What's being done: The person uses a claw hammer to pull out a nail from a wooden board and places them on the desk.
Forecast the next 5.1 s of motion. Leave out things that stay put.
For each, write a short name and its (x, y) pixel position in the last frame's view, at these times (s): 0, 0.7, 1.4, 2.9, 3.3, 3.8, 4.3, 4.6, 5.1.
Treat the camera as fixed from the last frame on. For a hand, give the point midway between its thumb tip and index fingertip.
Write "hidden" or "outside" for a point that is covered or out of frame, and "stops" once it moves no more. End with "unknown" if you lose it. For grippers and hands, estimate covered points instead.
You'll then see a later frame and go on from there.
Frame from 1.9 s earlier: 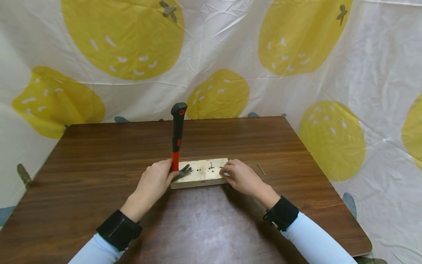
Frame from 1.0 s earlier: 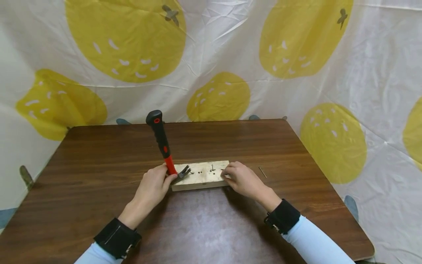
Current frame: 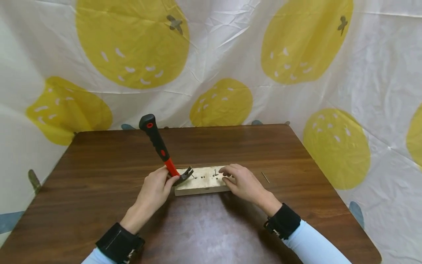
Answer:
red and black claw hammer: (163, 153) (168, 153) (171, 155) (173, 154) (172, 153) (174, 151) (178, 149) (180, 149) (183, 148)
thin metal nail: (194, 177) (201, 176) (208, 178) (227, 176) (233, 178) hidden hidden hidden hidden
left hand: (178, 173) (184, 174) (191, 176) (190, 177) (188, 175) (185, 173) (185, 172) stops
right hand: (218, 172) (208, 169) (203, 173) (222, 175) (229, 176) (236, 177) (245, 179) (249, 178) (253, 179)

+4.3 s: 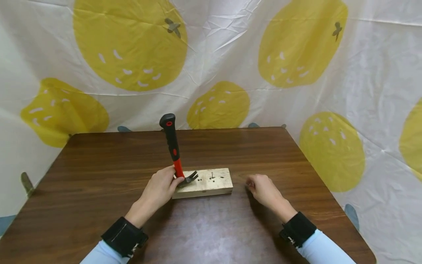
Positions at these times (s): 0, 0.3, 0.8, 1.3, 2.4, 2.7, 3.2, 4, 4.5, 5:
red and black claw hammer: (175, 152) (177, 151) (180, 151) (180, 151) (185, 151) (187, 150) (198, 149) (205, 149) (207, 148) (201, 149)
left hand: (182, 174) (184, 174) (185, 174) (184, 174) (185, 174) (188, 174) (192, 174) (196, 173) stops
right hand: (242, 182) (247, 181) (250, 181) (253, 179) (244, 177) (234, 180) (225, 180) stops

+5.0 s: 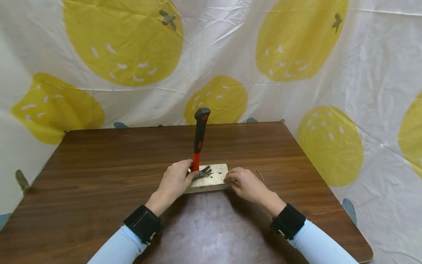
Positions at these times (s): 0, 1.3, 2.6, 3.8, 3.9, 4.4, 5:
red and black claw hammer: (198, 145) (194, 147) (181, 147) (169, 149) (168, 149) (170, 149) (173, 149)
right hand: (223, 178) (218, 179) (218, 179) (210, 169) (208, 169) stops

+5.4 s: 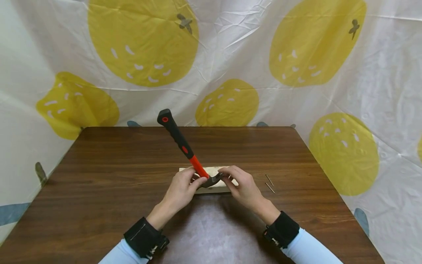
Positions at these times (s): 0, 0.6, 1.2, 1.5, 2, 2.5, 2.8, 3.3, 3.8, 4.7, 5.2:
red and black claw hammer: (185, 149) (184, 150) (183, 149) (183, 148) (183, 149) (183, 149) (182, 149) (185, 149) (196, 152) (209, 153) (211, 154)
thin metal nail: (223, 176) (228, 175) hidden hidden hidden hidden hidden hidden hidden (271, 179) (271, 179)
left hand: (204, 175) (202, 175) (199, 174) (198, 174) (196, 174) (195, 175) (195, 175) (194, 175) (197, 177) (207, 175) (210, 177)
right hand: (217, 172) (222, 170) (235, 169) (242, 169) (250, 176) (256, 176) (259, 175) (257, 172) (238, 170) (207, 177) (208, 180)

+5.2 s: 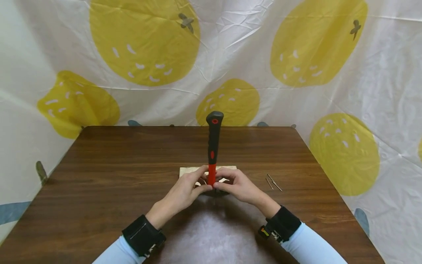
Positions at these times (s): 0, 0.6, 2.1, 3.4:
red and black claw hammer: (212, 154) (218, 157) (257, 151) (252, 165)
left hand: (211, 176) (214, 177) (194, 181) (190, 182)
right hand: (208, 179) (210, 181) (247, 171) (250, 183)

